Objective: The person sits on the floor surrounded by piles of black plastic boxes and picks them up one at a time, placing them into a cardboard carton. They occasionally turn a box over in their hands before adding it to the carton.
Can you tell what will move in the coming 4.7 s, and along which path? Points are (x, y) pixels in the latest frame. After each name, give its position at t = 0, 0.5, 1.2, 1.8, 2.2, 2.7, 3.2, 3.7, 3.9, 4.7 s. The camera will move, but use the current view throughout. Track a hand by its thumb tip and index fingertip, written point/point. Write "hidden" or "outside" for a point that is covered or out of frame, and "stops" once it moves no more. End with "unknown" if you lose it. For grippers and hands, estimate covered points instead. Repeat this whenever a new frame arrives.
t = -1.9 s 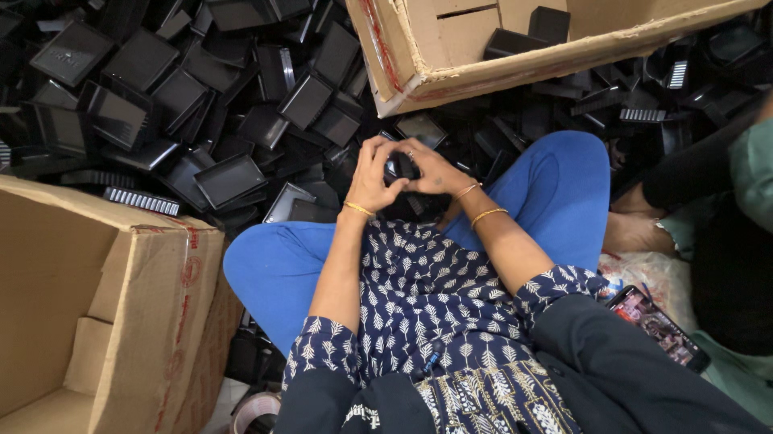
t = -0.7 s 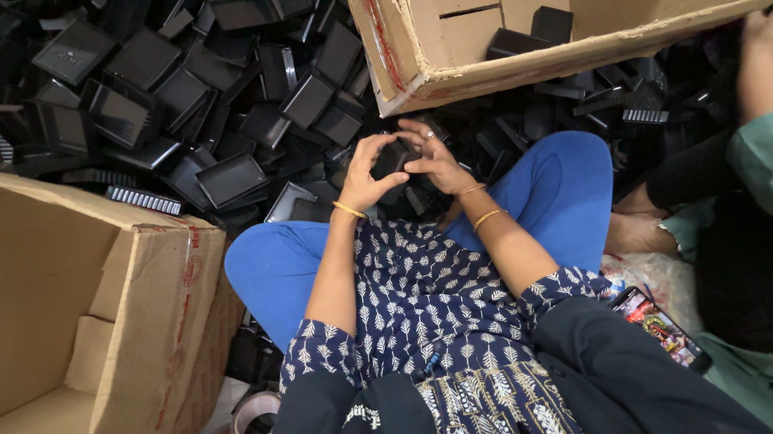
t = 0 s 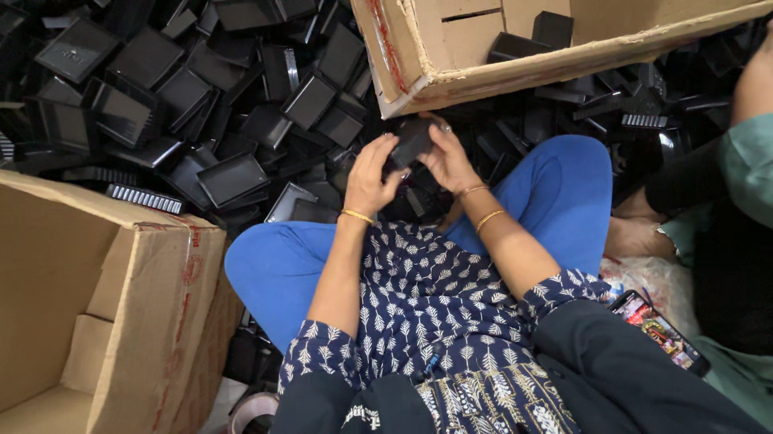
black plastic box: (409, 142) (392, 148) (476, 96) (577, 34) stops
black plastic box: hidden hidden (389, 158) (389, 158) (397, 166) (390, 166) (412, 159) stops
left hand: (405, 171)/(392, 140) (380, 166)/(369, 141) (391, 192)/(399, 165) (384, 172)/(382, 158) (353, 156)/(324, 123) (342, 145)/(327, 146) (332, 153)/(323, 146) (368, 153)/(355, 140) (393, 199)/(384, 167) (390, 182)/(386, 180)
right hand: (430, 129)/(419, 114) (411, 152)/(417, 131) (408, 180)/(408, 163) (398, 189)/(412, 169) (394, 189)/(415, 167) (400, 191)/(410, 161) (404, 182)/(411, 136) (402, 160)/(419, 131) stops

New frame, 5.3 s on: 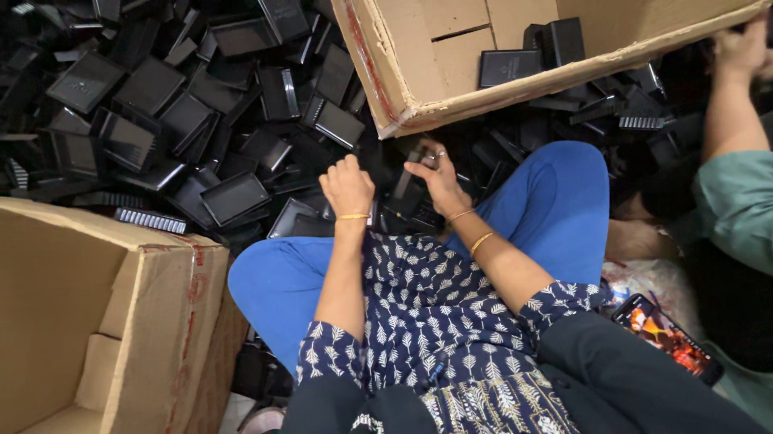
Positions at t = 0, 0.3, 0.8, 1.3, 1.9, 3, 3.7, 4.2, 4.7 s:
black plastic box: (411, 172) (399, 166) (396, 176) (392, 174) (395, 174) hidden hidden hidden hidden
black plastic box: hidden hidden hidden hidden hidden hidden (332, 172) (399, 203) (401, 202)
black plastic box half: hidden hidden hidden hidden hidden hidden (390, 172) (412, 192) (407, 205)
left hand: (361, 169)/(357, 167) (398, 176)/(381, 161) (403, 191)/(393, 162) (400, 189)/(389, 162) (403, 200)/(390, 169) (353, 195)/(337, 185) (311, 173)/(305, 162) (404, 217)/(396, 192) (402, 225)/(401, 200)
right hand: (405, 169)/(416, 143) (404, 175)/(405, 149) (407, 174)/(405, 143) (410, 176)/(403, 139) (411, 187)/(409, 140) (368, 202)/(372, 178) (393, 203)/(399, 179) (413, 206)/(411, 173) (422, 204)/(409, 169)

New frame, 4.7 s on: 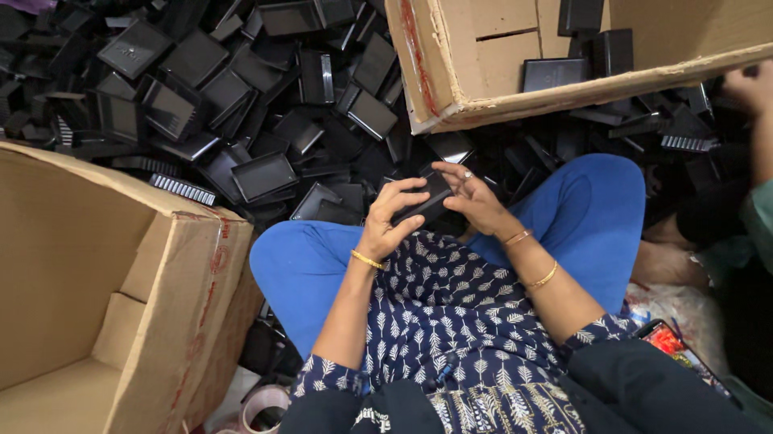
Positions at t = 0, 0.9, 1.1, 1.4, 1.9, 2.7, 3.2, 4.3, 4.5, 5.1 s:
black plastic box: (423, 199) hidden hidden hidden (580, 71) stops
black plastic box: hidden hidden hidden hidden (326, 119) (398, 192) (398, 185) (515, 71) stops
black plastic box half: hidden hidden hidden (398, 209) (396, 209) (408, 201) (403, 180) hidden hidden hidden
black plastic box: hidden hidden hidden hidden hidden hidden hidden (425, 209) (418, 201) (398, 213)
left hand: (423, 222)/(425, 196) (315, 96)/(305, 87) (337, 114)/(306, 95) (333, 130)/(303, 111) (340, 140)/(311, 117) (388, 218)/(390, 185) (377, 194)/(367, 167) (403, 218)/(398, 190) (365, 174)/(358, 157) (344, 154)/(331, 151)
right hand: (445, 203)/(435, 166) (459, 159)/(467, 153) (404, 204)/(385, 188) (419, 207)/(407, 196) (410, 218)/(401, 195) (417, 213)/(418, 159) (417, 197)/(416, 166) (450, 220)/(433, 196) (435, 217)/(428, 183) (420, 197)/(418, 188)

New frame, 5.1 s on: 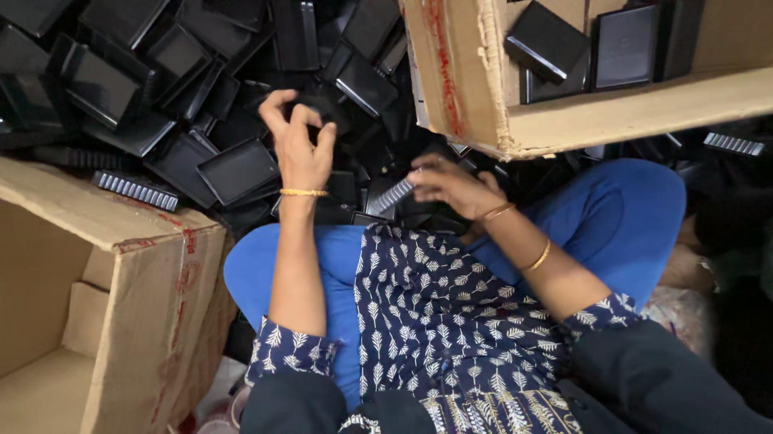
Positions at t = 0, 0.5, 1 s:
black plastic box: (393, 193) (393, 161) (386, 165)
left hand: (331, 128)/(316, 125) (378, 182)/(368, 150) (372, 199)/(362, 166)
right hand: (418, 178)/(415, 163) (419, 191)/(411, 140) (417, 197)/(417, 134)

